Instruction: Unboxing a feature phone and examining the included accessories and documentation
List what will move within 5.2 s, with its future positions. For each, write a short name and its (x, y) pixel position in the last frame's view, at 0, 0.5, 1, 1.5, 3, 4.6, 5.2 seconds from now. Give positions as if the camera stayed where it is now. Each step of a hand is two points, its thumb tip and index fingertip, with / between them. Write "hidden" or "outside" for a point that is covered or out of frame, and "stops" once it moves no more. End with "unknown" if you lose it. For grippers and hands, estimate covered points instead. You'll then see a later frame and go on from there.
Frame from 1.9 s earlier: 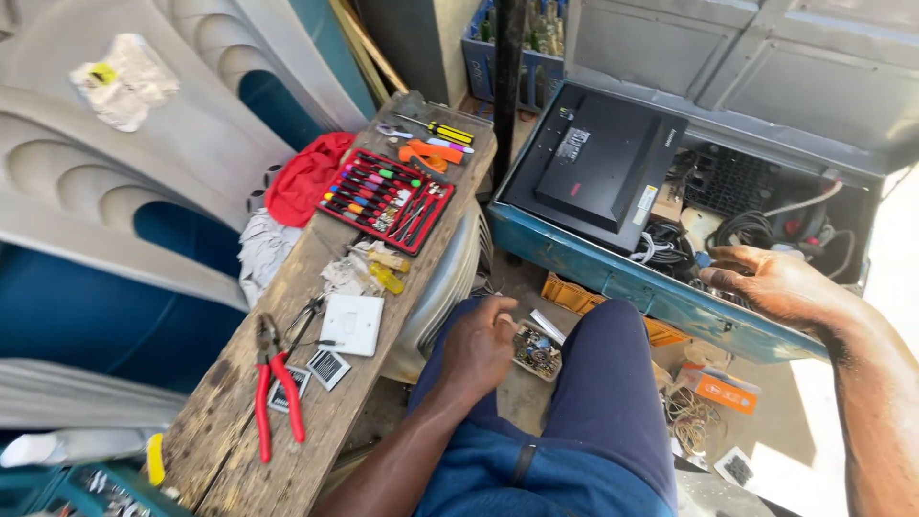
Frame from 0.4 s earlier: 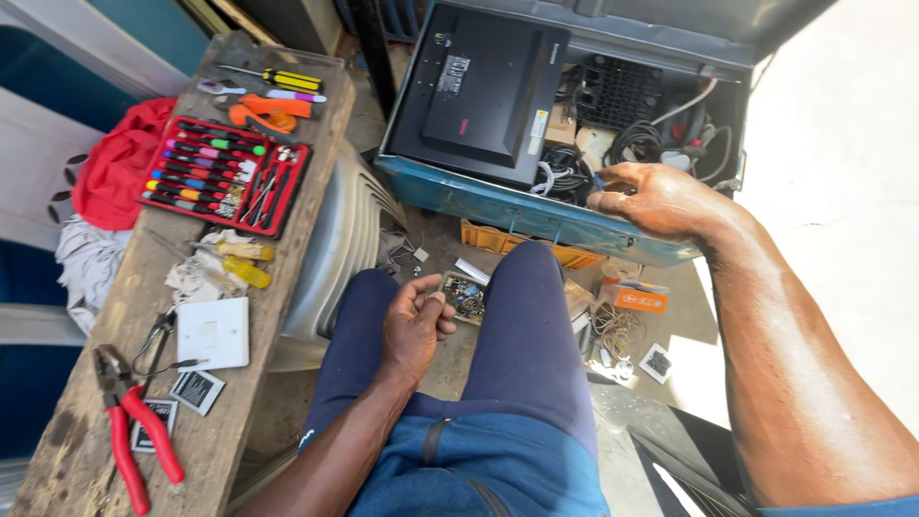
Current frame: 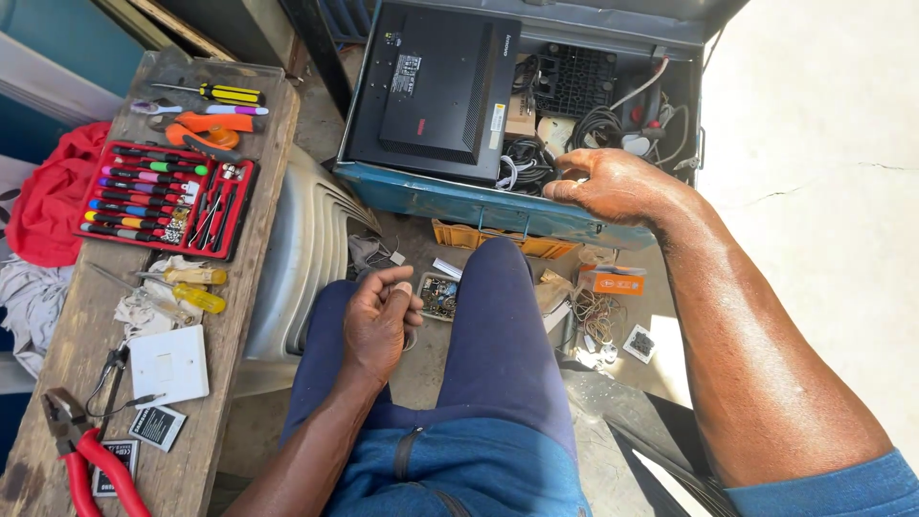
brass-coloured metal plate: hidden (556, 273) (556, 273) hidden hidden hidden (524, 248)
left hand: (404, 286)/(410, 271) (514, 153)/(525, 143) (537, 171)/(540, 168) (551, 198)/(545, 197) (399, 295)/(394, 295) (516, 258)/(521, 257) (528, 219)/(528, 211)
right hand: (547, 190)/(558, 166) (602, 162)/(592, 158) (611, 222)/(608, 234) (559, 271)/(553, 275) (544, 316)/(542, 321) (530, 309)/(532, 315) (524, 205)/(518, 212)

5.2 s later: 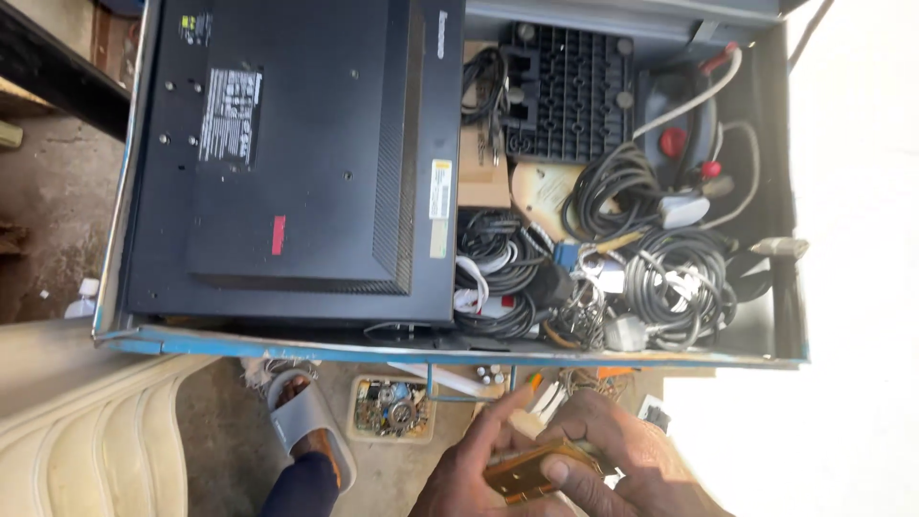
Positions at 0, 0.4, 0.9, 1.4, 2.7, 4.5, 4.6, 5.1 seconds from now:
brass-coloured metal plate: (538, 471) (525, 395) (763, 253) hidden hidden hidden hidden hidden
left hand: (561, 485)/(540, 399) (526, 409)/(541, 384) (588, 448)/(577, 360) unknown
right hand: (551, 467)/(529, 441) (529, 378)/(548, 329) (760, 221)/(768, 197) (819, 147)/(809, 149) (531, 480)/(519, 473) (588, 389)/(590, 374) (600, 389)/(601, 377) (610, 396)/(606, 389)

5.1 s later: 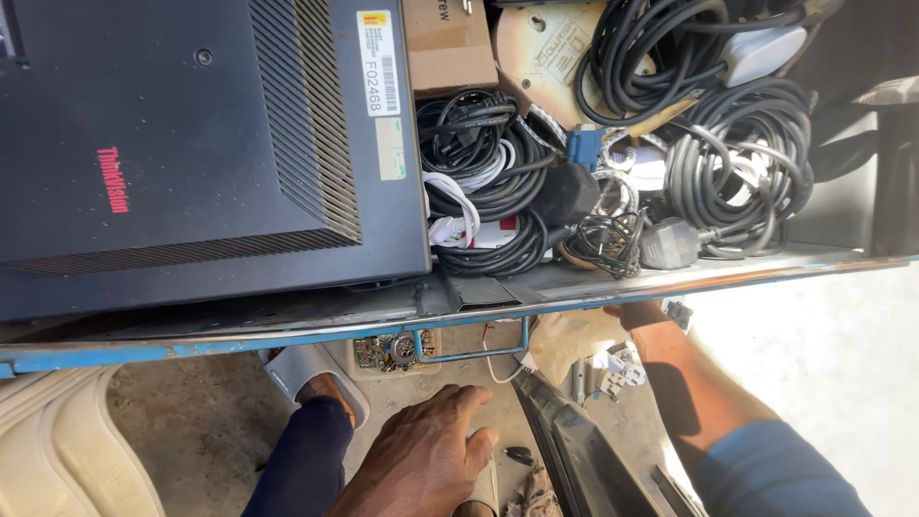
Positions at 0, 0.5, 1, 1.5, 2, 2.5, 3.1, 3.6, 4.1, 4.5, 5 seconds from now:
orange it2100 phone box: hidden (590, 317) outside hidden hidden outside hidden hidden hidden outside outside
left hand: (490, 432)/(486, 390) (496, 440)/(488, 422) outside unknown
right hand: (632, 305)/(627, 298) (609, 332)/(599, 324) outside/(482, 484) unknown

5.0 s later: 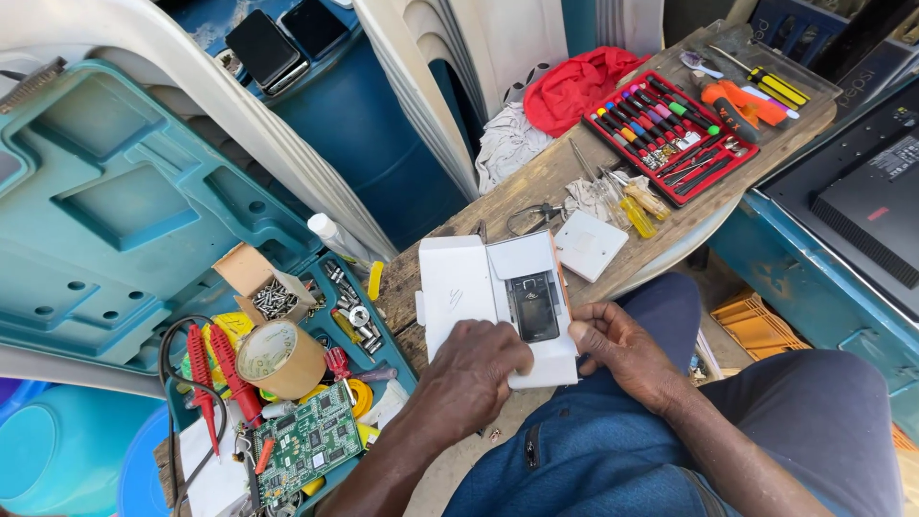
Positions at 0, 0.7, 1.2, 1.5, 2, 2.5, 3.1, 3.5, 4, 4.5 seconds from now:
orange it2100 phone box: (526, 312) (526, 303) (516, 308) (512, 313) (509, 318) (497, 314) (492, 313) (493, 312) (496, 308) (487, 304)
white cardboard insert tray: (524, 264) (528, 263) (517, 254) (511, 256) (509, 260) (494, 252) (480, 246) (484, 249) (490, 269) (502, 265)
black feature phone: (533, 307) (536, 306) (526, 306) (522, 309) (520, 313) (510, 301) (510, 282) (508, 279) (515, 275) (520, 256)
left hand: (507, 383)/(524, 374) (523, 292)/(507, 238) (484, 237)/(494, 235) (474, 232)/(489, 233) (472, 238)/(486, 235) (464, 231)/(472, 230) (442, 224)/(451, 219) (443, 218)/(449, 215) (443, 218)/(439, 204) (427, 220)/(441, 199)
right hand: (579, 327)/(570, 319) (566, 339)/(568, 312) (568, 346)/(564, 315) (567, 350)/(562, 317) (566, 347)/(564, 313) (552, 377)/(552, 380) (574, 326)/(564, 302) (510, 335)/(532, 288) (519, 330)/(546, 264) (545, 302)/(538, 271)

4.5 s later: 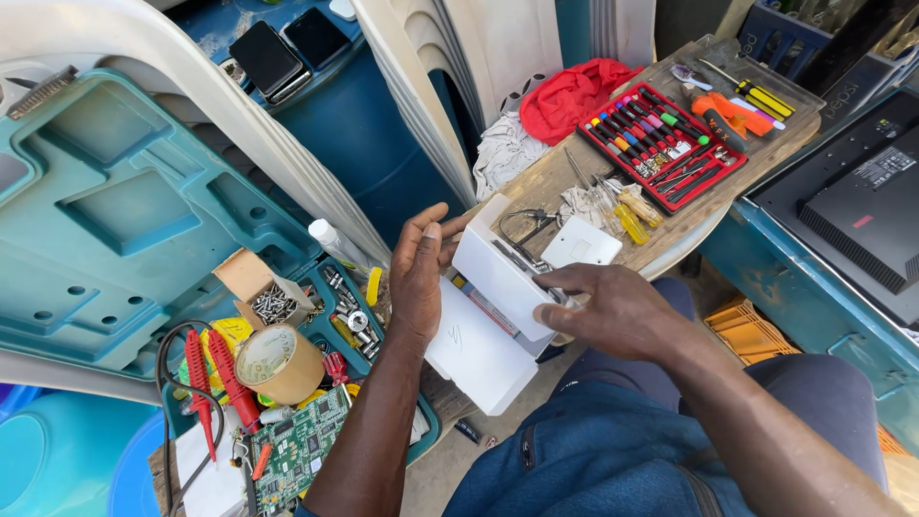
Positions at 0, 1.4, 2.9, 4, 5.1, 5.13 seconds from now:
orange it2100 phone box: (491, 312) (549, 296) stops
white cardboard insert tray: (505, 273) (555, 239) (563, 254) (541, 259) (554, 249) (554, 248)
black feature phone: (523, 264) (543, 257) (548, 254) hidden (532, 258) (532, 258)
stack of colourful cards: (488, 306) (488, 306) (488, 306) (512, 323) (458, 257) (461, 253)
left hand: (432, 228)/(445, 208) (499, 296)/(492, 267) (482, 284)/(486, 265) (528, 285)/(515, 297) (448, 276)/(457, 257) (448, 273)/(454, 251)
right hand: (548, 310)/(540, 279) (594, 253)/(566, 236) (612, 252)/(575, 228) (597, 284)/(593, 241) (595, 284)/(603, 247) (596, 283)/(605, 249)

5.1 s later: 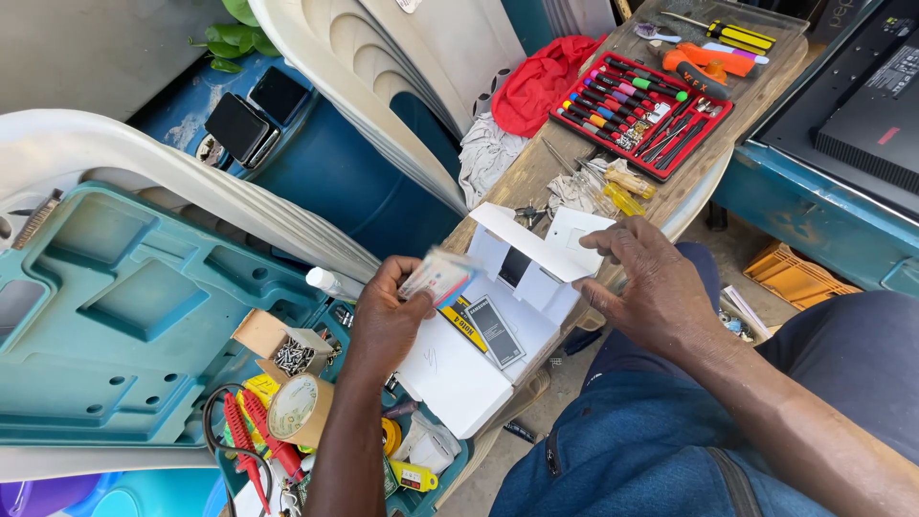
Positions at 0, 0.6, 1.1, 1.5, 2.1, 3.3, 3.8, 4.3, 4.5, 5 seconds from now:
white cardboard insert tray: (534, 251) (508, 242) stops
stack of colourful cards: (439, 279) (492, 300) (502, 306) (510, 314) (506, 319) (505, 322) (502, 330) (500, 327) (486, 329) (485, 348)
clear plastic card sleeve: hidden hidden hidden hidden hidden hidden (533, 299) (524, 311) (531, 323) (523, 320)
left hand: (433, 300)/(435, 276) (476, 310)/(472, 284) (468, 310)/(480, 298) (491, 324)/(478, 268) (530, 338)/(522, 293) (528, 352)/(531, 308) (480, 335)/(519, 297) (543, 367)/(539, 305) (522, 366)/(528, 304) (483, 346)/(525, 301)
right hand: (583, 278)/(585, 241) (539, 313)/(537, 275) (544, 309)/(539, 300) (533, 314)/(536, 296) (526, 320)/(525, 300) (525, 323)/(528, 299) (540, 302)/(533, 302) (533, 319)/(536, 314) (543, 305)/(539, 302) (546, 305)/(541, 299)

